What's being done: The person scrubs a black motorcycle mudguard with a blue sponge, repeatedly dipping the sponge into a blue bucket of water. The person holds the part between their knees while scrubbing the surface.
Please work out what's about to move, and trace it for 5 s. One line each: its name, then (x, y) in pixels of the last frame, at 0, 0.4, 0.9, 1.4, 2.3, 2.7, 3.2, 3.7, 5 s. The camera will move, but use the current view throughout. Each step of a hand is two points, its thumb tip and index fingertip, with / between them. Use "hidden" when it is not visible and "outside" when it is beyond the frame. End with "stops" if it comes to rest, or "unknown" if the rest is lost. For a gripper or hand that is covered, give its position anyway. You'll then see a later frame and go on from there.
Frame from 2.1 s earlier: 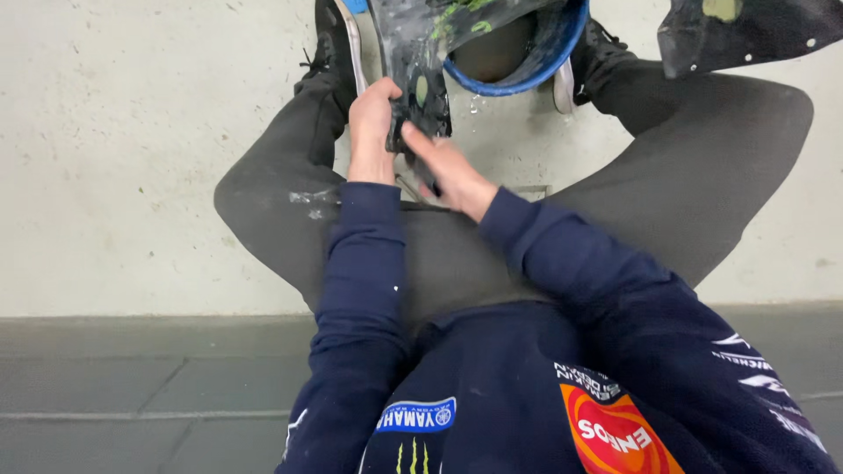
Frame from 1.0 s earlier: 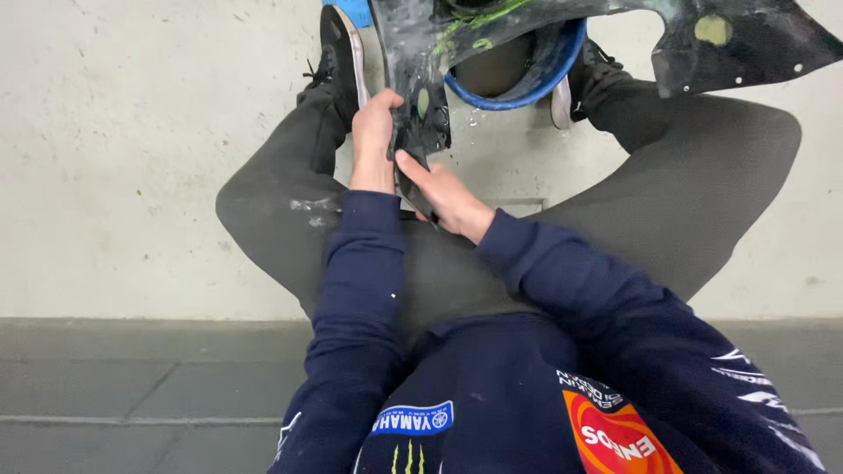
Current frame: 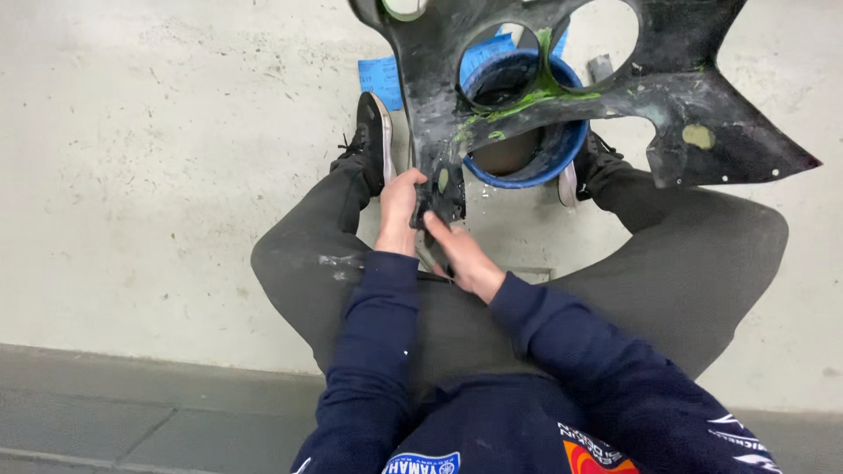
left hand: (425, 177)/(421, 175) (428, 176)/(423, 175) (428, 174)/(422, 175) (428, 176)/(423, 176) (430, 173)/(423, 173) (431, 175)/(425, 175) (428, 173)/(424, 176) (428, 175)/(421, 176) (420, 153)/(420, 165)

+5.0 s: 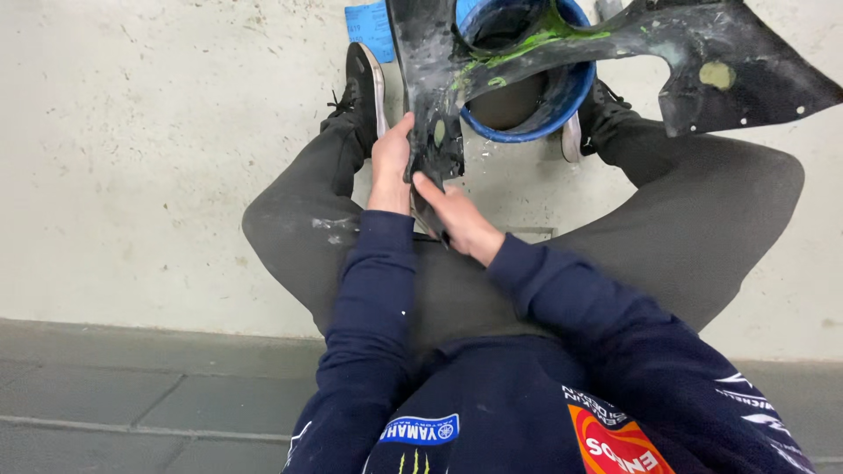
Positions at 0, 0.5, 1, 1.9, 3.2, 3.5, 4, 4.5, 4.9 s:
folded black and blue sanding pad: (428, 215) (430, 217) (429, 221) (433, 202) (435, 231) (446, 238) (445, 242) (449, 237) (461, 219)
left hand: (416, 109)/(417, 124) (421, 118)/(414, 128) (417, 119)/(413, 133) (421, 114)/(415, 130) (413, 114)/(412, 123) (416, 118)/(414, 127) (403, 119)/(402, 129) (408, 123)/(404, 126) (410, 128)/(402, 123)
right hand: (412, 177)/(417, 201) (415, 180)/(420, 208) (414, 183)/(413, 212) (418, 166)/(421, 189) (417, 191)/(405, 163) (427, 200)/(413, 184) (422, 209)/(416, 169) (416, 203)/(414, 156) (440, 196)/(433, 179)

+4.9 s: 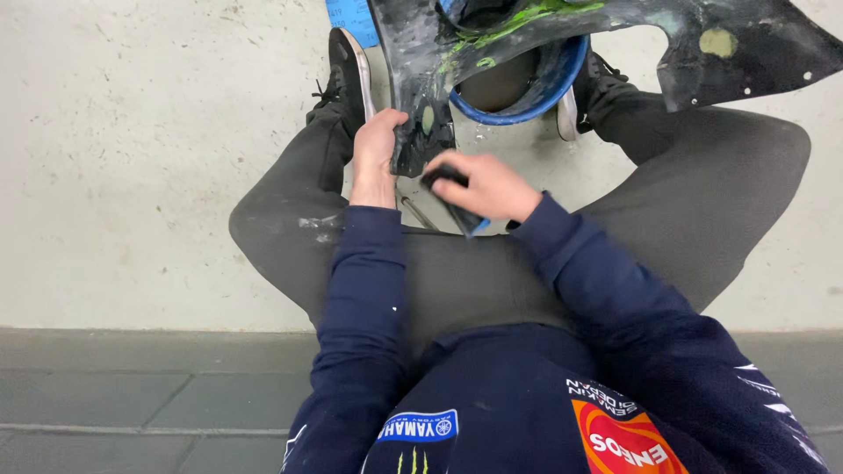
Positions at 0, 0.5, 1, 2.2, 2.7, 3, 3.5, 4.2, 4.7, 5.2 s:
black motorcycle fairing with green paint marks: (508, 39) (508, 42) (506, 41) (513, 37) (513, 38) (513, 38) (513, 39) (513, 37) (518, 35) (526, 30)
folded black and blue sanding pad: (456, 207) (424, 151) (412, 189) (428, 182) (429, 188) (419, 188) (433, 195) (424, 192) (443, 186) (438, 192)
left hand: (400, 114)/(392, 109) (408, 108)/(406, 109) (407, 110)/(400, 111) (409, 107)/(407, 107) (406, 109)/(404, 109) (404, 109)/(402, 109) (411, 106)/(406, 106) (408, 106)/(404, 106) (418, 103)/(411, 103) (409, 110)/(398, 110)
right hand: (433, 185)/(424, 167) (431, 161)/(416, 134) (410, 203)/(403, 169) (432, 157)/(423, 152) (429, 158)/(421, 152) (425, 173)/(420, 152) (423, 171)/(429, 171) (401, 202)/(426, 170) (441, 156)/(439, 148) (427, 159)/(424, 163)

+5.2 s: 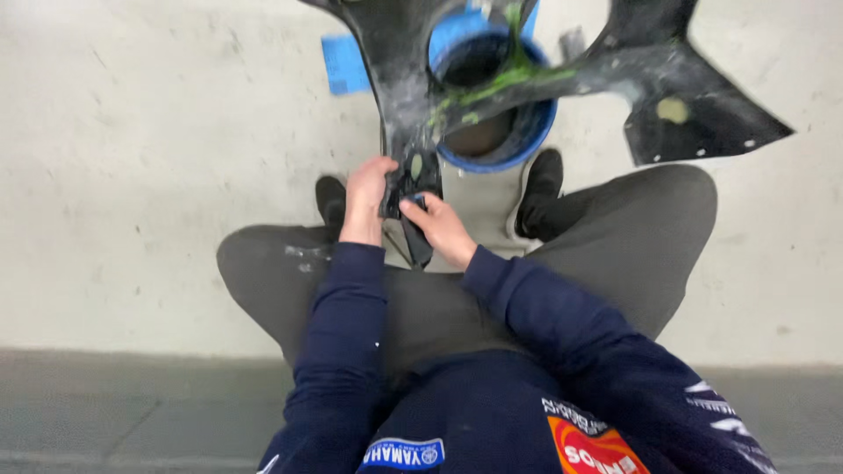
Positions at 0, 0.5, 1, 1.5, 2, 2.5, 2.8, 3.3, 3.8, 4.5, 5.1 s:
black motorcycle fairing with green paint marks: (498, 96) (495, 92) (493, 107) (485, 103) stops
folded black and blue sanding pad: (416, 233) (410, 226) (425, 255) (415, 251) (416, 245) (416, 266) (409, 260) (410, 255) (409, 243) (410, 231) (409, 238)
left hand: (393, 158)/(383, 156) (386, 169)/(383, 166) (395, 173)/(392, 175) (393, 176)/(396, 178) (397, 179)/(399, 180) (398, 174)/(393, 179) (395, 168)/(393, 172) (392, 168)/(391, 175) (395, 161)/(391, 169) (392, 165)/(399, 163) (393, 161)/(389, 167)
right hand: (407, 204)/(405, 206) (390, 192)/(396, 210) (416, 222)/(420, 236) (405, 215)/(407, 238) (410, 207)/(412, 231) (405, 228)/(410, 251) (394, 222)/(399, 248) (395, 217)/(400, 242) (394, 206)/(402, 236) (402, 191)/(411, 218) (393, 200)/(396, 228)

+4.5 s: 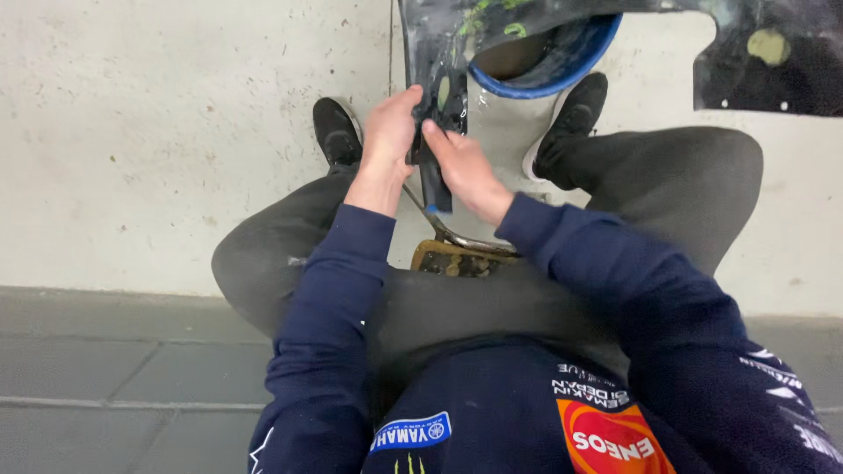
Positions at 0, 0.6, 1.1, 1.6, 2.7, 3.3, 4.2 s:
folded black and blue sanding pad: (435, 176) (433, 185) (432, 178) (436, 186) (432, 202) (431, 204) (439, 201)
left hand: (416, 89)/(422, 85) (416, 83)/(407, 90) (416, 82)/(418, 83) (420, 80)/(412, 89) (423, 82)/(413, 89) (417, 78)/(409, 80) (433, 80)/(420, 88)
right hand: (427, 125)/(436, 159) (417, 137)/(416, 170) (424, 124)/(431, 156) (421, 134)/(424, 152) (417, 150)/(418, 184) (417, 152)/(422, 188) (437, 148)/(434, 182)

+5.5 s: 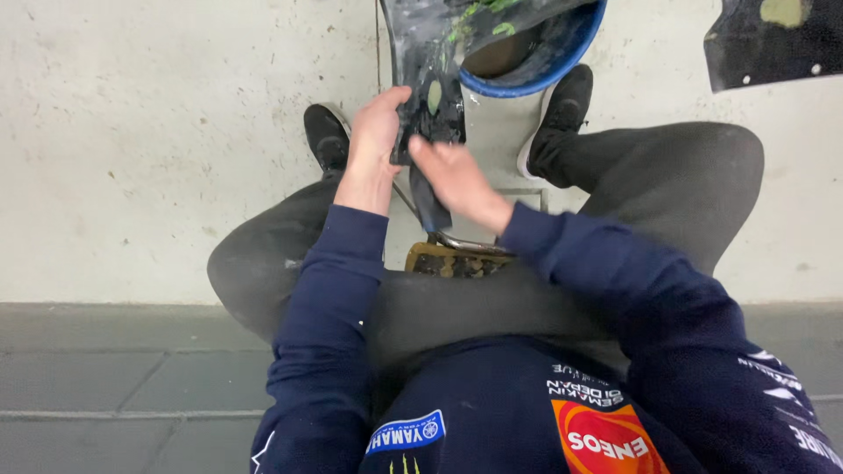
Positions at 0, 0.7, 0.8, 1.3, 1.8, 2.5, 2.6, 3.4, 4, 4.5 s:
folded black and blue sanding pad: (428, 194) (425, 213) (428, 191) (429, 198) (426, 204) (424, 212) (426, 192) (426, 182) (422, 198) (424, 195)
right hand: (413, 145)/(430, 179) (415, 163)/(421, 199) (416, 141)/(428, 177) (410, 149)/(426, 186) (404, 155)/(420, 191) (411, 159)/(415, 202) (411, 138)/(425, 175) (421, 132)/(416, 157) (410, 141)/(427, 178) (402, 140)/(420, 154)

